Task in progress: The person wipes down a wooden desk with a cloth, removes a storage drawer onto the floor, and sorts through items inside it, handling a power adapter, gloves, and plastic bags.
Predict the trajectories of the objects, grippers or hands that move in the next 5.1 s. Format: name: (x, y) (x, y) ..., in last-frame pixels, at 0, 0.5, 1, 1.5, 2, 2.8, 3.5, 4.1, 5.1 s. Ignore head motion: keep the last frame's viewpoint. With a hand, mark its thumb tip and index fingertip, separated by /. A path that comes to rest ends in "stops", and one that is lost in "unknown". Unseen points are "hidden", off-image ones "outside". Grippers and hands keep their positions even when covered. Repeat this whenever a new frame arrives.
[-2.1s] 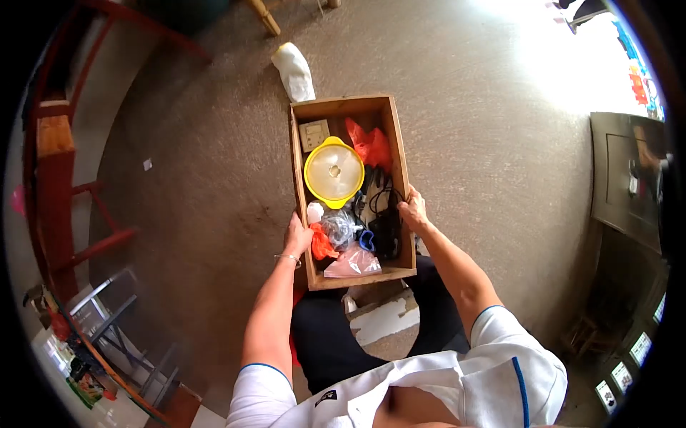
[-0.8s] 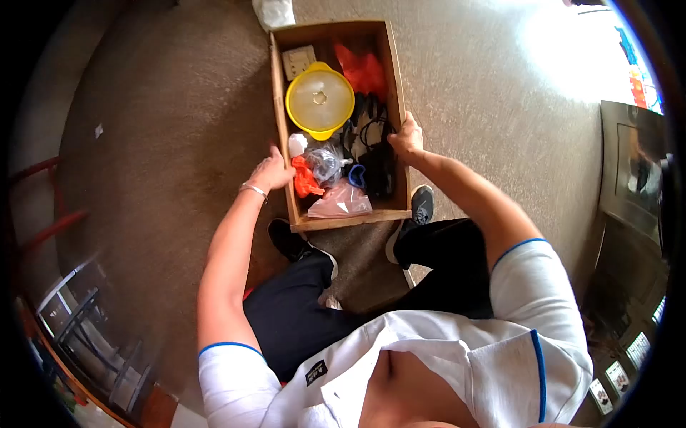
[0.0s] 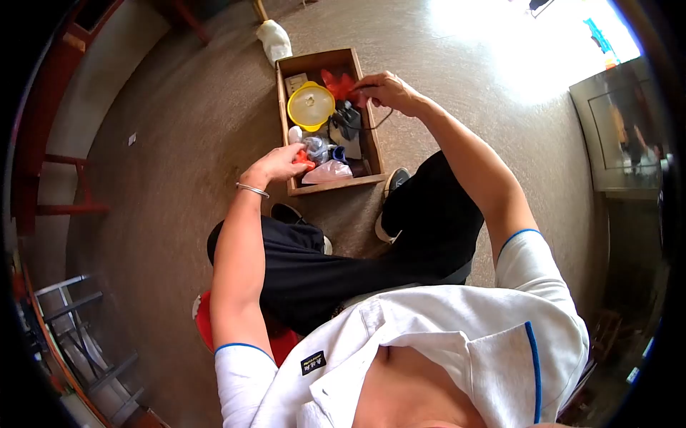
black power adapter with cord: (346, 120) (334, 91) (315, 78) (299, 71) (317, 82) (335, 79) (339, 108) (338, 108) (330, 109)
left hand: (304, 167)/(304, 148) (326, 107)/(309, 85) (310, 83)/(300, 73) (320, 106)/(285, 74) (331, 117)/(310, 89) (321, 109)/(305, 78) (323, 118)/(322, 106) stops
right hand: (361, 92)/(353, 94) (363, 49)/(341, 45) (323, 156)/(297, 149) (335, 92)/(336, 83) (332, 102)/(331, 67) (340, 83)/(338, 78) (332, 102)/(334, 108) (328, 104)/(332, 109) (333, 105)/(339, 110)

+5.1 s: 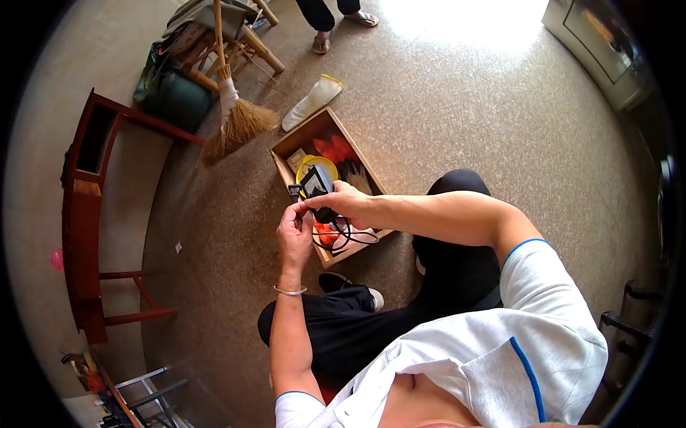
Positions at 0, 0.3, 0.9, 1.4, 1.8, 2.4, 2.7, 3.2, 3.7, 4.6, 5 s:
black power adapter with cord: (318, 193) (319, 193) (317, 192) (316, 193) (323, 180) (337, 133) (313, 151) (310, 147) (297, 180) (350, 107) (350, 114)
left hand: (310, 210)/(307, 205) (310, 211)/(307, 206) (310, 212)/(307, 207) (310, 213)/(307, 206) (310, 216)/(305, 204) (267, 219)/(257, 208) (261, 220)/(256, 212) (259, 221)/(252, 211) (293, 217)/(285, 206) (246, 226)/(241, 218) (213, 243)/(210, 236)
right hand: (306, 204)/(318, 199) (307, 204)/(318, 200) (311, 213)/(320, 203) (307, 206)/(316, 203) (310, 190)/(317, 188) (331, 130)/(335, 133) (312, 162)/(315, 153) (309, 157)/(307, 147) (302, 197)/(293, 178) (361, 91)/(338, 116) (362, 111)/(347, 128)

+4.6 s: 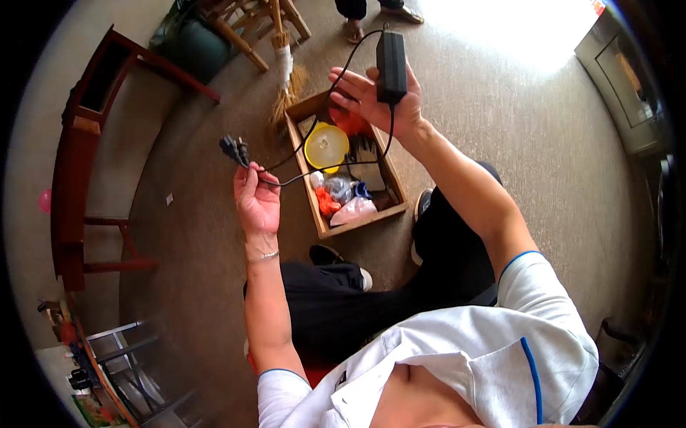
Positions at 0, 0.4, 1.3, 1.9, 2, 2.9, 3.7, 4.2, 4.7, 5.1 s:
black power adapter with cord: (391, 67) (396, 66) (306, 191) (310, 179) (311, 180) (376, 90) (386, 86) (394, 75) (496, 113) (491, 187)
left hand: (251, 173)/(247, 164) (212, 186)/(210, 178) (273, 170)/(301, 157) (279, 168)/(292, 155) (283, 171)/(293, 158) (441, 346)/(476, 341) (489, 379)/(545, 363) (452, 404)/(523, 388) (265, 294)/(244, 285) (271, 289)/(251, 278)
right hand: (404, 56)/(377, 73) (406, 71)/(387, 85) (304, 200)/(301, 195) (310, 185)/(305, 179) (311, 189)/(306, 184) (372, 66)/(362, 72) (387, 63)/(374, 68) (401, 45)/(384, 50) (485, 119)/(485, 114) (481, 196)/(500, 197)

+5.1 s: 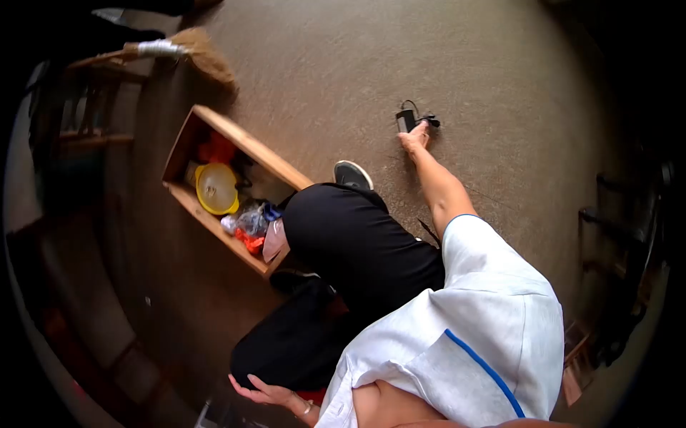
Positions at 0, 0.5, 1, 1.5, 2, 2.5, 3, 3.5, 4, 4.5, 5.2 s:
black power adapter with cord: (406, 122) (397, 118) (395, 150) hidden hidden hidden hidden hidden hidden hidden hidden
pair of work gloves: (266, 190) (266, 190) (266, 190) (266, 190) (261, 174) (247, 198) (288, 98) (346, 79) (364, 84) stops
knotted clear bag with dark contents: (252, 219) (252, 219) (252, 219) (252, 219) (252, 219) (252, 219) (252, 219) (252, 219) (252, 219) (252, 219) (232, 214)
left hand: (248, 377)/(231, 375) (258, 391)/(240, 392) (260, 406)/(241, 414) (202, 292)/(183, 276) (189, 263)/(174, 253) (153, 305)/(136, 300) (163, 308)/(146, 302) (185, 294)/(171, 277) (196, 288)/(180, 265) (192, 291)/(172, 270) (188, 298)/(170, 278)
right hand: (401, 136)/(424, 123) (396, 112)/(421, 106) (301, 131)/(293, 123) (244, 203)/(242, 197) (273, 198)/(271, 193) (240, 188)/(233, 193) (282, 94)/(269, 101) (363, 55)/(342, 47) (387, 107)/(382, 105) (260, 220)/(244, 218) (236, 188)/(223, 201)

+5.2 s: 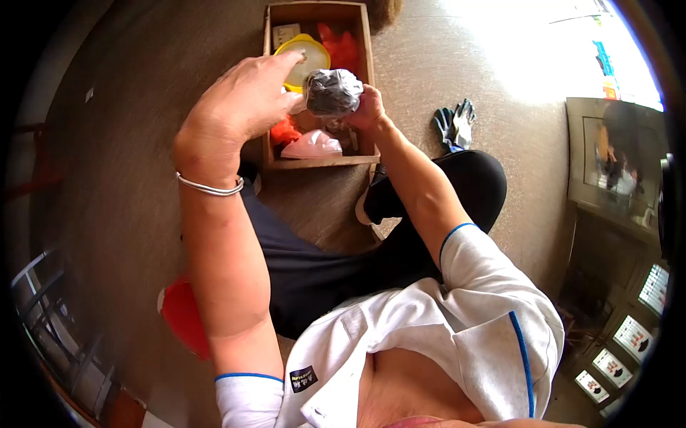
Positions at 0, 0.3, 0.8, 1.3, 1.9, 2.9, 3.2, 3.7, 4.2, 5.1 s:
knotted clear bag with dark contents: (331, 93) (345, 67) (364, 36) (322, 10) (335, 34) (439, 122) (444, 129) stops
white plastic bag: (296, 101) (296, 101) (296, 101) (296, 101) (296, 101) (296, 101) (296, 101) (284, 100) (379, 78) (443, 76)
left hand: (294, 93)/(293, 56) (299, 89)/(305, 42) (374, 74)/(336, 10) outside/(267, 22) (298, 23)/(310, 50) (294, 21)/(294, 21) (311, 21)/(306, 20) outside outside/(271, 1) outside
right hand: (359, 82)/(333, 77) (376, 51)/(343, 45) (385, 29)/(366, 43) (396, 35)/(381, 52) (426, 31)/(384, 24) (454, 110)/(461, 103) (335, 117)/(332, 115) (288, 97)/(286, 93) (415, 50)/(403, 44) (326, 157)/(313, 126)

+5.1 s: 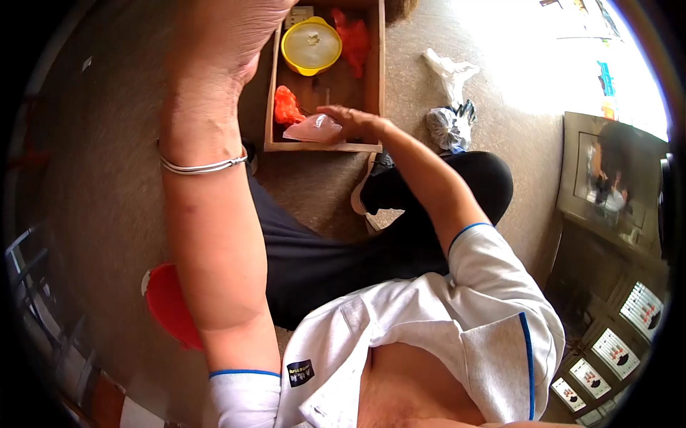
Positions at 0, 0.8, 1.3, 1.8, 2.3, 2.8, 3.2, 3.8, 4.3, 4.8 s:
pink plastic bag: (314, 129) (324, 120) (322, 126) (330, 125) (328, 127) (337, 129) (328, 131) (325, 129) (331, 132) (330, 134)
left hand: outside outside outside (311, 128)/(311, 116) (301, 139)/(304, 123) (309, 120)/(305, 118) (305, 123)/(302, 126) (300, 127)/(299, 128) (314, 128)/(312, 127) (322, 127)/(316, 127)
right hand: (329, 141)/(318, 109) (338, 105)/(341, 101) (344, 126)/(339, 122) (355, 124)/(351, 119) (346, 120)/(347, 118) (361, 122)/(359, 119) (354, 124)/(352, 118) (349, 124)/(349, 122) (346, 126)/(348, 122) (339, 129)/(338, 125)

